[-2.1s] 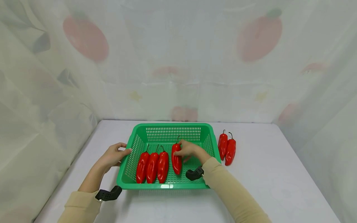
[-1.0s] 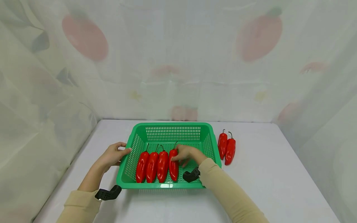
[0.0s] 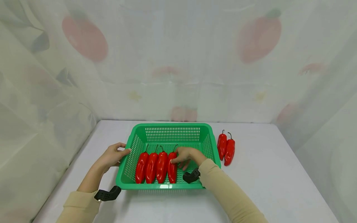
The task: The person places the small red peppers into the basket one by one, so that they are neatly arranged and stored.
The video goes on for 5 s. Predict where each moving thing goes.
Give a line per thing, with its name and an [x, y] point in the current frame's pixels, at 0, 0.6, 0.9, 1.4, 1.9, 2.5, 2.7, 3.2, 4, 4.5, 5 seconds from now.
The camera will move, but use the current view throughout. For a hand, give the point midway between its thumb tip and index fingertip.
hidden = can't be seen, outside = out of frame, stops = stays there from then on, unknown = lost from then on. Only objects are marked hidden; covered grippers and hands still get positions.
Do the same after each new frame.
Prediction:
right hand: [168, 159] [172, 155] [173, 148] [179, 136] [191, 129] [209, 125] [215, 126] [227, 129] [232, 142] [230, 146] [230, 147]

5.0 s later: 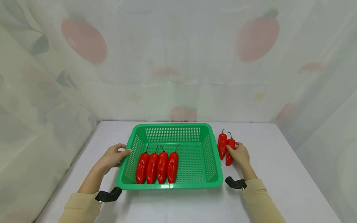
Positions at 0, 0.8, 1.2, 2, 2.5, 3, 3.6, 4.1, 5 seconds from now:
small red pepper: [230, 152] [231, 151] [232, 148] [234, 139] [233, 134] [227, 130] [217, 132] [211, 134] [201, 139]
right hand: [230, 146] [232, 145] [234, 142] [235, 132] [233, 126] [227, 124] [217, 124] [210, 125] [198, 129]

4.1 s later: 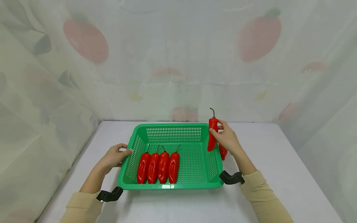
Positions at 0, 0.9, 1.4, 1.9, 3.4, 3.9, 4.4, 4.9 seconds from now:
small red pepper: [213, 134] [203, 139] [200, 142] [195, 147] [187, 161] [186, 164] [185, 166] [185, 167]
right hand: [211, 125] [199, 129] [195, 133] [190, 137] [180, 152] [179, 156] stops

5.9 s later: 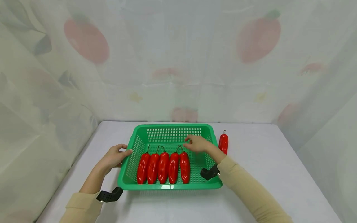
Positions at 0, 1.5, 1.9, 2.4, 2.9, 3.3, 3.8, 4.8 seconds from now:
right hand: [180, 144] [220, 126] [223, 131] [223, 136] [221, 138] [221, 138] [221, 137] [222, 129]

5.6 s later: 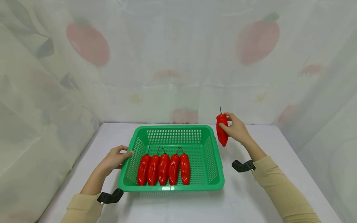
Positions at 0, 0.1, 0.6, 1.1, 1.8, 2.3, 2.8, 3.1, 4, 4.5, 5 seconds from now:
small red pepper: [222, 129] [221, 129] [214, 132] [207, 140] [201, 148] [197, 152] [194, 155] [194, 158] [195, 164] [195, 166] [195, 168]
right hand: [219, 119] [218, 119] [210, 122] [202, 130] [195, 138] [189, 143] [187, 146] [187, 148] [187, 154] [187, 156] [188, 158]

